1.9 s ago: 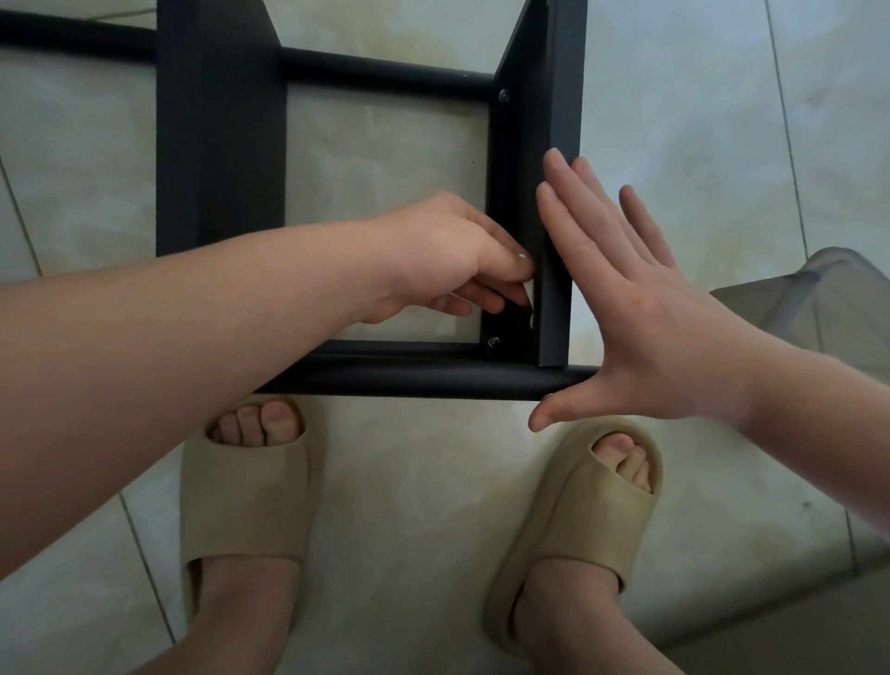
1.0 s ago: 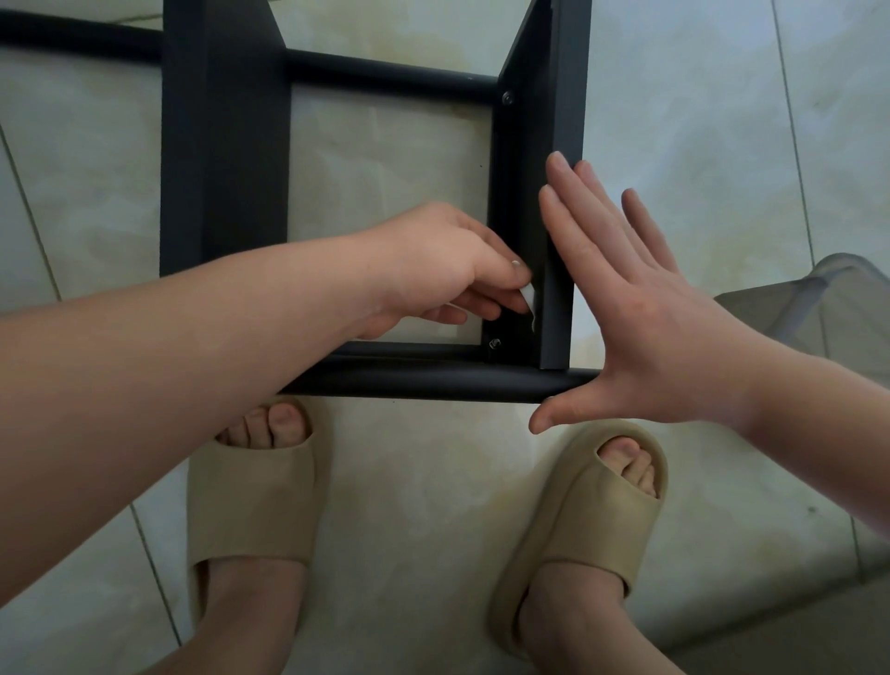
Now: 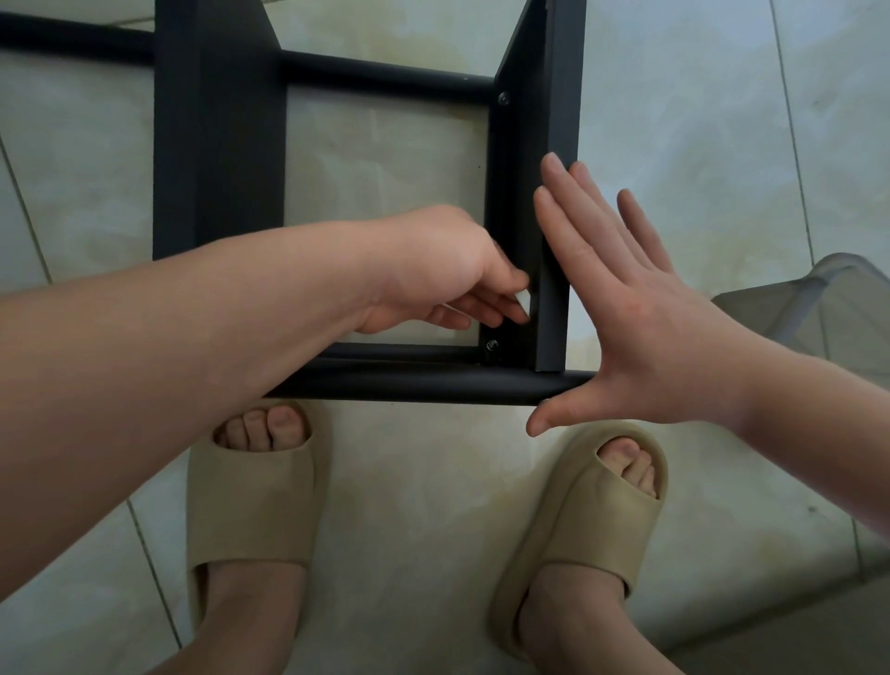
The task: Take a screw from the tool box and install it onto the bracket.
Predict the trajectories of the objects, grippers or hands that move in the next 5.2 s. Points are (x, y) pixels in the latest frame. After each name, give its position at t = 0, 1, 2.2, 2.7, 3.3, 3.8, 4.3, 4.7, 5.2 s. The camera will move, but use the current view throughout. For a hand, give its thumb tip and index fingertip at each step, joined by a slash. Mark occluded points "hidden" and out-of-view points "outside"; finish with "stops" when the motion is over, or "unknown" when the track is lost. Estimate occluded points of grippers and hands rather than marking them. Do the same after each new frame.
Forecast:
small silver wrench: (523, 299) (508, 324) (517, 303) (525, 293) (522, 298) (521, 298) (524, 298) (519, 296) (512, 305)
left hand: (522, 286)/(522, 297) (489, 318)/(493, 330) (502, 294)/(515, 304) (527, 272)/(519, 276) (522, 274)/(520, 285) (518, 272)/(515, 283) (527, 275)/(523, 289) (518, 272)/(513, 295) (503, 287)/(505, 303)

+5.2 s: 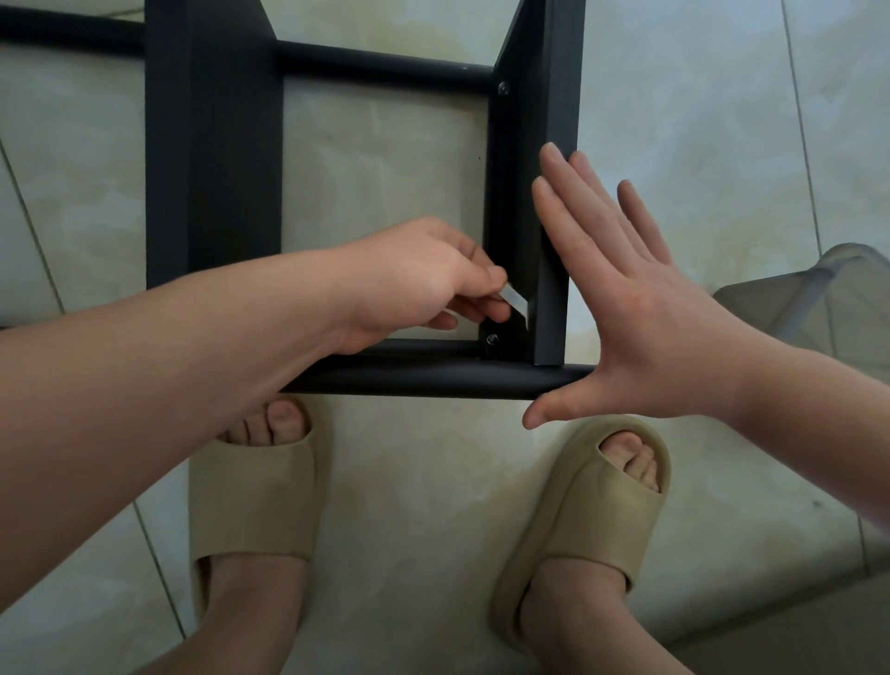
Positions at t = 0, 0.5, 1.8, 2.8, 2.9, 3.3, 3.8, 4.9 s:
small silver wrench: (512, 298) (507, 312) (516, 316) (519, 272) (519, 276) (519, 289) (514, 294) (501, 325)
left hand: (502, 279)/(504, 296) (487, 299)/(488, 317) (511, 298)/(517, 304) (511, 253)/(519, 259) (512, 256)/(518, 264) (514, 267)/(518, 276) (503, 275)/(508, 285) (477, 330)/(488, 341)

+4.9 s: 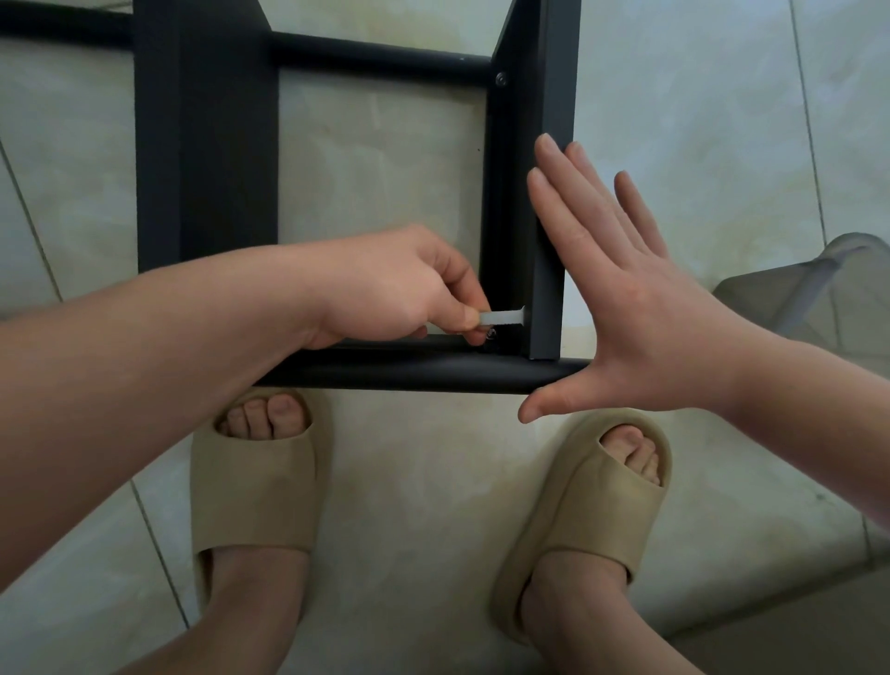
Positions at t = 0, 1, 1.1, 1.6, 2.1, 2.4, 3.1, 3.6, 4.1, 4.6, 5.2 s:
small silver wrench: (499, 317) (510, 297) (508, 294) (514, 268) (517, 281) (516, 284) (507, 296) (503, 312) (505, 325) (493, 323) (513, 277)
left hand: (475, 322)/(486, 334) (513, 277)/(507, 280) (510, 273)/(503, 274) (506, 243)/(512, 251) (512, 260)/(516, 268) (512, 263)/(514, 277) (487, 284)/(492, 295) (479, 309)/(484, 321) (485, 332)/(485, 348) (484, 297)/(485, 303) (517, 249)/(514, 254)

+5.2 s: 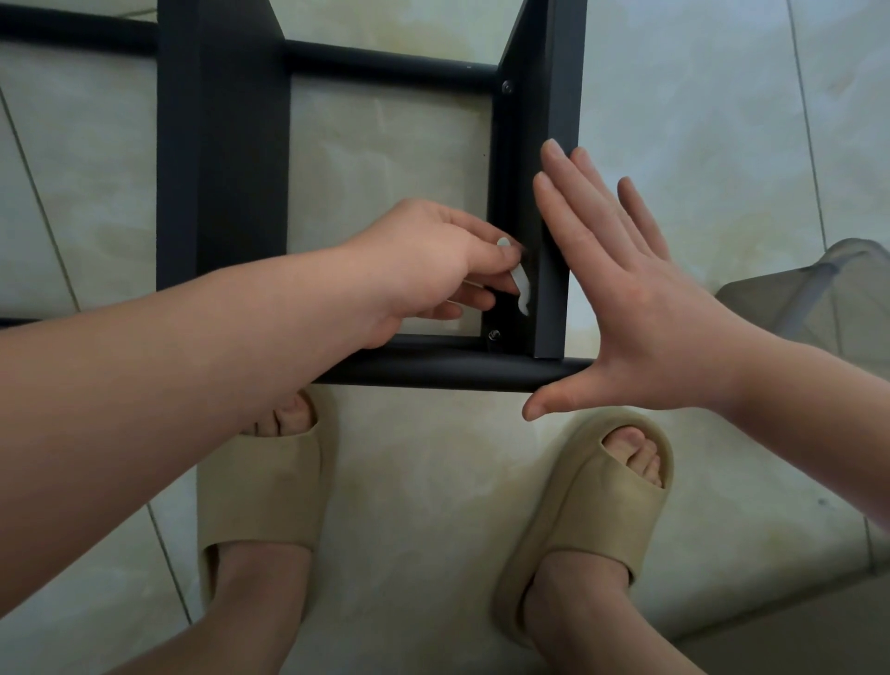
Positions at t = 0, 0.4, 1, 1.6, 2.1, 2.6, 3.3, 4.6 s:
small silver wrench: (519, 278) (524, 267) (525, 276) (520, 285) (513, 296) (507, 308) (492, 314) outside
black shelf rack: (229, 168) (230, 168) (230, 167) (230, 167) (231, 167) (230, 168) (222, 158) (134, 152)
left hand: (523, 251)/(520, 256) (522, 246)/(524, 252) (526, 252)/(526, 260) (512, 264)/(521, 276) (493, 279)/(503, 291) (482, 294)/(494, 307) (457, 293)/(468, 320) outside
right hand: (508, 401)/(539, 180) (506, 401)/(538, 182) (506, 399)/(538, 180) (507, 401)/(538, 181) (507, 399)/(538, 183) (507, 400)/(538, 183) (525, 423)/(536, 184) outside

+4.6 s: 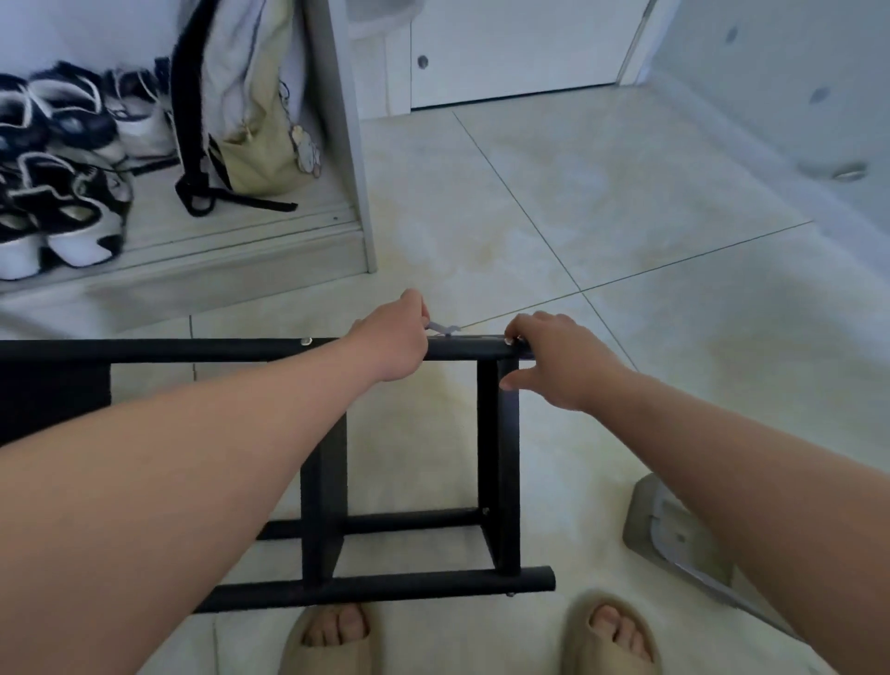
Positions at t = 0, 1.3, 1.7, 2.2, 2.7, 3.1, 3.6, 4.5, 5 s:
small silver wrench: (441, 328) outside outside outside outside outside outside outside outside
black shelf rack: (324, 470) outside outside outside outside outside outside stops
left hand: (412, 322)/(420, 321) outside outside outside outside outside outside outside outside
right hand: (500, 380)/(508, 342) outside outside outside outside outside outside outside outside

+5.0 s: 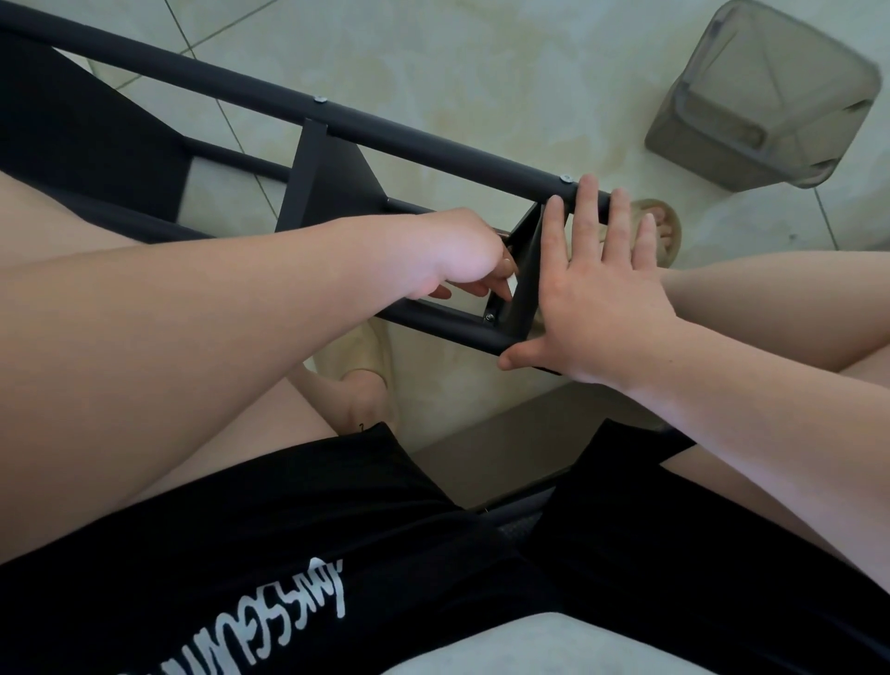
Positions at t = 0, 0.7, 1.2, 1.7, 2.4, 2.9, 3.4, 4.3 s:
small silver wrench: (512, 284) (501, 291) (496, 304) (493, 293) (507, 282) (511, 274) (511, 280) (510, 281)
left hand: (508, 261)/(514, 273) (485, 277)/(491, 293) (480, 296)/(482, 299) (467, 281)/(479, 288) (507, 254)/(512, 258) (504, 247)/(518, 256) (508, 257)/(518, 265) (502, 260)/(509, 273)

